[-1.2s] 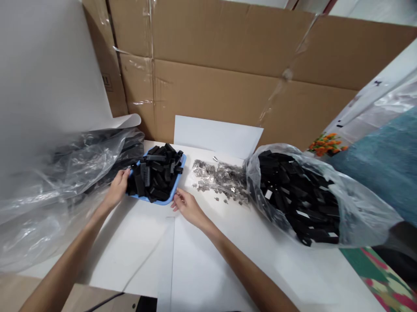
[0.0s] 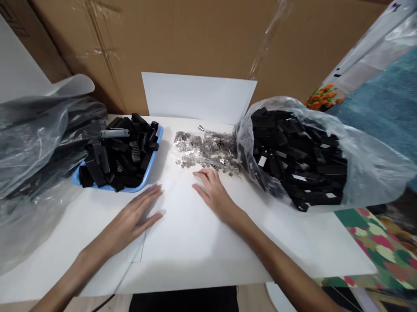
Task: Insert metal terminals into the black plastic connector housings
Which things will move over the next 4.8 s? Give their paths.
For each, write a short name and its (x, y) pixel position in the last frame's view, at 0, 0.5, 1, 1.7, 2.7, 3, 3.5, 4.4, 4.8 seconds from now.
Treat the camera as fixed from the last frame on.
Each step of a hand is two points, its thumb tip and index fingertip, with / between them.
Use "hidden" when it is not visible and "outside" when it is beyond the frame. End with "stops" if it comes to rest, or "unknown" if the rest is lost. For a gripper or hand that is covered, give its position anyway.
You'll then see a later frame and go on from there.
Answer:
black plastic connector housing: hidden (119, 181) (109, 196) (191, 184) (187, 173) stops
left hand: (160, 216)/(165, 191) (125, 186)/(124, 172) (122, 193)/(120, 178) (197, 184)/(189, 185) (210, 147)/(203, 150) (213, 132)/(204, 137) (214, 136)/(207, 133) (218, 166)/(214, 164) (212, 176)/(214, 175)
right hand: (196, 185)/(191, 175) (201, 186)/(196, 178) (213, 177)/(211, 175) (219, 171)/(214, 171) (230, 148)/(227, 151) (226, 152)/(225, 154) (221, 154)/(220, 155) (231, 140)/(227, 134) (211, 130)/(216, 125)

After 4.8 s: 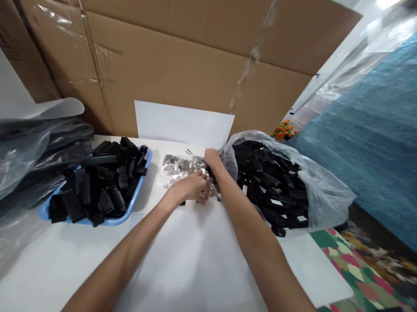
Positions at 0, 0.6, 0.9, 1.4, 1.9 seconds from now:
left hand: (203, 203)/(205, 202) (187, 166)/(192, 168) (188, 162)/(191, 161) (191, 160)/(192, 160) (191, 168)/(192, 172)
right hand: (200, 155)/(205, 151) (200, 148)/(205, 145) (207, 170)/(205, 172) (206, 190)/(200, 193) (217, 170)/(211, 170)

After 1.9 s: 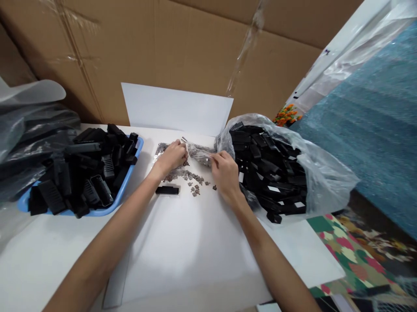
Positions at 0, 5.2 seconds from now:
pile of loose metal terminals: (195, 183) (203, 184)
right hand: (211, 158)/(205, 159) (204, 187)/(198, 180)

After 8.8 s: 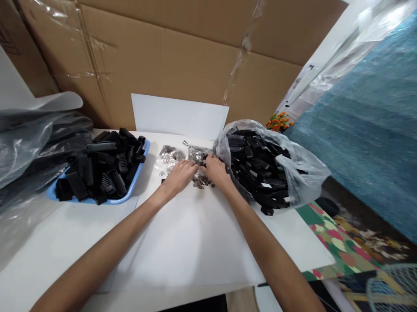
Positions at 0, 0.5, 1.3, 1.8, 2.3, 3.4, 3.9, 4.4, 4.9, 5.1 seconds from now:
left hand: (193, 171)/(196, 174) (195, 169)/(196, 172) (186, 165)/(189, 167) (183, 169)/(180, 161) (177, 160)/(177, 156) (179, 159)/(182, 158) (184, 159)/(183, 154) stops
right hand: (201, 166)/(207, 156) (201, 167)/(208, 155) (199, 162)/(201, 157) (195, 164)/(199, 158) (198, 164)/(201, 158) (205, 152)/(204, 158) (203, 178)/(203, 175) (208, 179)/(207, 177) (207, 182)/(211, 184) (208, 181)/(212, 184)

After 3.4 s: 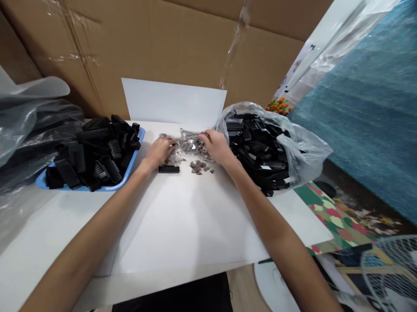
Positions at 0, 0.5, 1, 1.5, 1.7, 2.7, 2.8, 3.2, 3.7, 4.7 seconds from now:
black plastic connector housing: (169, 169) (169, 169) (169, 169) (169, 169) (169, 169) (170, 176) (176, 177) (188, 188) (191, 195) (190, 208)
left hand: (175, 146)/(177, 146) (180, 147)/(179, 143) (180, 146)/(179, 141) (184, 145)/(183, 139) (182, 146)/(181, 140) (171, 158)/(168, 157) (169, 163)/(166, 162) (174, 167)/(171, 166) (176, 159)/(175, 162) (169, 158)/(170, 160)
right hand: (201, 137)/(200, 144) (200, 164)/(199, 161) (204, 165)/(203, 163) (204, 168)/(208, 170) (204, 167)/(209, 169) (174, 183)/(169, 175) (179, 183)/(176, 181) (193, 194)/(189, 187) (185, 186)/(191, 189) (180, 195)/(185, 200)

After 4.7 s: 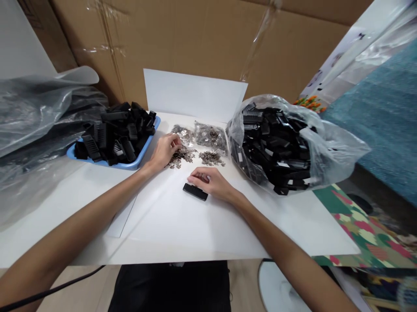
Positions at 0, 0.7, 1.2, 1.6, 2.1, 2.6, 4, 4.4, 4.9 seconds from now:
black plastic connector housing: (195, 192) (209, 199) (212, 199) (214, 194) (214, 194) (214, 194) (158, 156) (154, 163) (151, 161)
left hand: (180, 145)/(180, 147) (174, 180)/(171, 165) (175, 168)/(177, 167) (184, 165)/(185, 161) (176, 167)/(177, 165) (179, 166)/(181, 160) (166, 163)/(160, 167) (158, 169)/(153, 175) (155, 163)/(153, 173)
right hand: (187, 178)/(192, 185) (204, 186)/(208, 192) (206, 187)/(206, 192) (207, 183)/(210, 191) (221, 162)/(216, 164) (224, 168)/(217, 163) (182, 164)/(184, 171) (170, 176)/(169, 171) (158, 189)/(172, 177)

